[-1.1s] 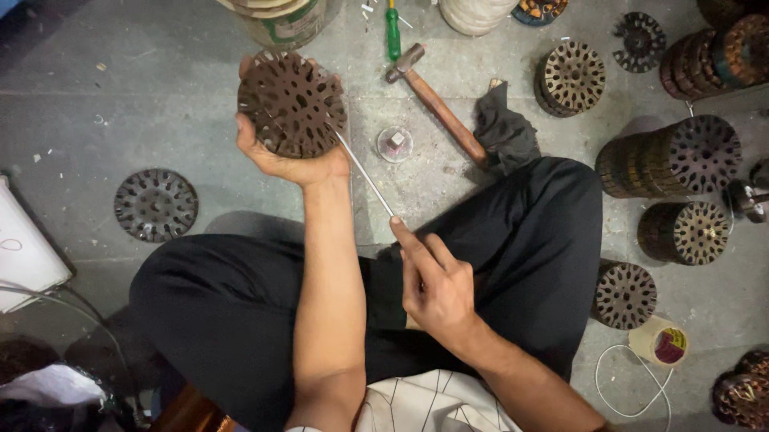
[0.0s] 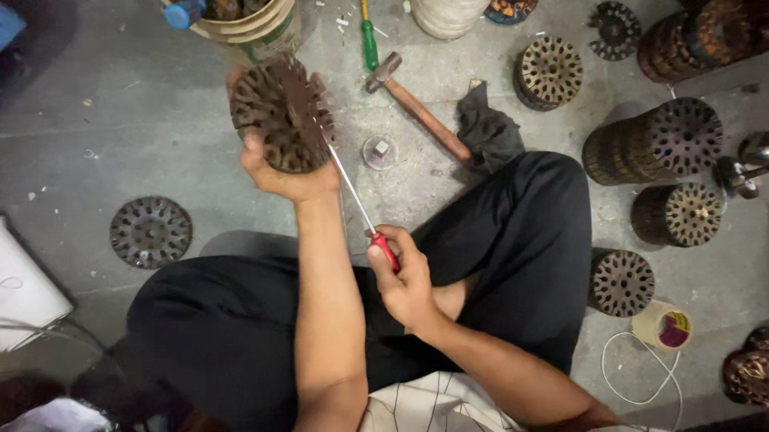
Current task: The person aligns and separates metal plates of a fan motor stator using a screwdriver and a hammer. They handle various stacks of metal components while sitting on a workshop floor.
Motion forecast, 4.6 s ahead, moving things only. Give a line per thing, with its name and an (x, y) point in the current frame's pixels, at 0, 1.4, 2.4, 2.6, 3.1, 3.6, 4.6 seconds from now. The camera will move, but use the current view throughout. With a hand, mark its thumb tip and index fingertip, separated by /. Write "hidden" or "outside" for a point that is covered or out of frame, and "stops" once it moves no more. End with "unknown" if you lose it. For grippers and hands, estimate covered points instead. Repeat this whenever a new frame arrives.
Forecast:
red-handled screwdriver: (359, 203) (345, 221) (357, 220) (387, 188) (385, 267) (273, 94) (437, 53)
stator lamination stack: (274, 120) (273, 117) (327, 118) (342, 123) (329, 123) (341, 127) (371, 136)
thin brown slotted stator plate: (302, 108) (310, 96) (359, 108) (378, 111) (361, 113) (414, 114) (437, 178)
left hand: (250, 140)/(236, 78) (283, 131)/(238, 69) (293, 95)/(318, 61) (310, 95)/(343, 71) (300, 99)/(322, 79) (322, 111)/(348, 74) (328, 104)/(381, 80)
right hand: (372, 250)/(372, 235) (356, 246)/(344, 245) (373, 313)/(332, 292) (371, 267)/(347, 253) (396, 294)/(389, 255) (275, 128)/(236, 70) outside

